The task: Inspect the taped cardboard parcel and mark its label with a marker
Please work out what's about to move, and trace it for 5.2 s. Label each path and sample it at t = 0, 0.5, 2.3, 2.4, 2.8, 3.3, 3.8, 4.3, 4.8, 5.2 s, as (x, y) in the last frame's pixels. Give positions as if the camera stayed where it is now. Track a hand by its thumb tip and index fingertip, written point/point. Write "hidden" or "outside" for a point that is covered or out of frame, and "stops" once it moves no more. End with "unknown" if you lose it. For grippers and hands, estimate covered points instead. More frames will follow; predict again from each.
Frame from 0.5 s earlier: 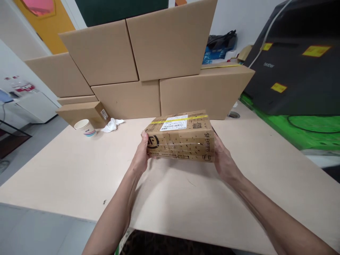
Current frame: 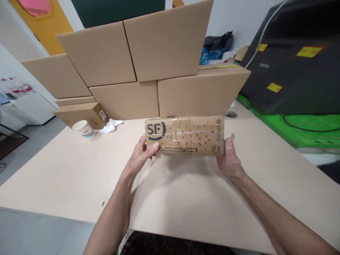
cardboard parcel with yellow tape: (185, 136) (185, 130) (175, 139) (172, 139) (179, 147) (177, 147) (169, 125) (183, 133) (183, 144) (179, 133)
left hand: (157, 144)/(159, 137) (161, 146)/(158, 138) (142, 132)/(152, 132) (139, 130)/(150, 131) (146, 131)/(156, 137) (139, 129)/(151, 132) (139, 137)/(142, 133) (154, 145)/(150, 127) (151, 141)/(151, 127) (159, 144)/(151, 130)

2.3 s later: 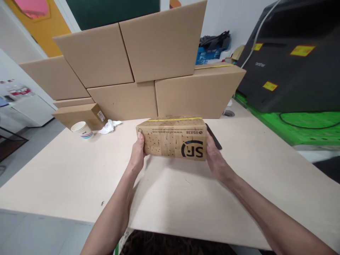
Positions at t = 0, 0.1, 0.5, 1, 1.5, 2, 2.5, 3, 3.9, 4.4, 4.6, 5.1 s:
cardboard parcel with yellow tape: (173, 138) (170, 138) (176, 146) (174, 146) (167, 125) (181, 133) (181, 143) (176, 133) (176, 161) (184, 138) (179, 136) (171, 143)
left hand: (140, 132)/(150, 132) (137, 130)/(148, 131) (144, 131)/(155, 137) (137, 129)/(149, 132) (137, 137)/(140, 133) (152, 145)/(148, 127) (149, 141)/(149, 127) (157, 143)/(149, 130) (153, 138)/(160, 134) (165, 145)/(148, 132) (155, 141)/(146, 130) (146, 138)/(134, 127)

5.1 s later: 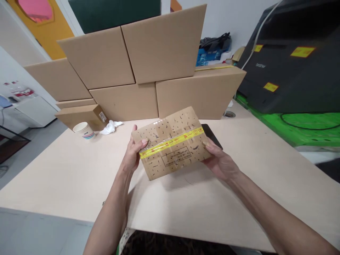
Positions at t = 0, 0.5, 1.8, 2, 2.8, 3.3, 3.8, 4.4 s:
cardboard parcel with yellow tape: (171, 143) (179, 133) (168, 141) (169, 145) (158, 146) (164, 147) stops
black marker pen: hidden hidden hidden (179, 123) (179, 123) (179, 123) (190, 116) (157, 123)
left hand: (146, 138)/(135, 127) (155, 145)/(152, 127) (145, 133)/(149, 133) (150, 138)/(147, 132) (140, 142)/(132, 131) (142, 142)/(134, 132) (143, 143)/(136, 133) (143, 143)/(136, 133)
right hand: (203, 144)/(195, 135) (206, 142)/(200, 135) (197, 142)/(185, 145) (197, 141)/(190, 148) (202, 139)/(199, 138) (182, 134)/(176, 131) (193, 114)/(196, 117) (193, 122)/(193, 120)

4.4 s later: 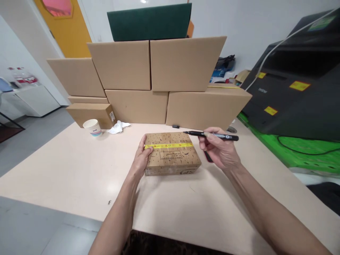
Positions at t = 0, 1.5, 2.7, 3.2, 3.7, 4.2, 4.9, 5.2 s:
black marker pen: hidden (229, 147) (208, 183) (210, 190) stops
black smartphone with red edge: (208, 155) (208, 155) (208, 155) (208, 146) (209, 147) (217, 146) (217, 159) (212, 158)
left hand: (152, 147)/(145, 136) (153, 146)/(144, 136) (152, 146)/(144, 136) (152, 146)/(144, 135) (152, 145)/(143, 135) (187, 165)/(186, 147) (199, 177)/(190, 155) (197, 177)/(188, 156)
right hand: (208, 134)/(207, 132) (206, 145)/(209, 146) (207, 178)/(192, 177) (203, 153)/(214, 143) (204, 146)/(212, 146) (218, 148)/(218, 138) (206, 163)/(202, 149) (202, 164)/(200, 150)

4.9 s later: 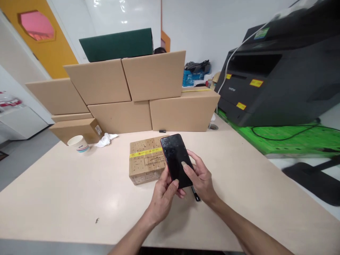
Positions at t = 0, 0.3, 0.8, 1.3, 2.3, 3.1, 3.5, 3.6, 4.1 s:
cardboard parcel with yellow tape: (149, 159) (149, 159) (149, 159) (149, 159) (149, 159) (149, 159) (149, 159) (151, 163) (145, 153)
black marker pen: (195, 194) (195, 194) (195, 194) (195, 194) (195, 194) (195, 194) (181, 156) hidden hidden
black smartphone with red edge: (177, 161) (175, 161) (175, 161) (176, 161) (194, 152) (190, 151) stops
left hand: (180, 179)/(174, 159) (178, 179)/(173, 160) (177, 179)/(173, 159) (178, 179)/(171, 159) (174, 181)/(169, 163) (143, 172)/(141, 158) (129, 161)/(124, 150) (126, 157)/(120, 149) (126, 147)/(129, 139)
right hand: (185, 165)/(183, 151) (183, 166)/(182, 152) (184, 166)/(183, 153) (184, 164)/(185, 152) (197, 150)/(202, 151) (190, 168)/(197, 174) (184, 155)/(185, 158) (181, 149)/(181, 154) (183, 148)/(175, 144)

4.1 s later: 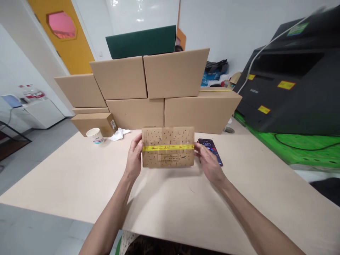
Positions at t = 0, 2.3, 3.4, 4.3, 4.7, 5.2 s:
cardboard parcel with yellow tape: (168, 147) (171, 140) (172, 142) (176, 151) (173, 150) (173, 152)
left hand: (142, 141)/(143, 134) (137, 142)/(148, 140) (148, 146)/(147, 146) (154, 162)/(152, 138) (156, 166)/(148, 135) (155, 165)/(152, 144)
right hand: (199, 147)/(189, 143) (205, 177)/(193, 161) (200, 152)/(198, 153) (197, 165)/(202, 139) (195, 173)/(207, 138) (199, 170)/(205, 138)

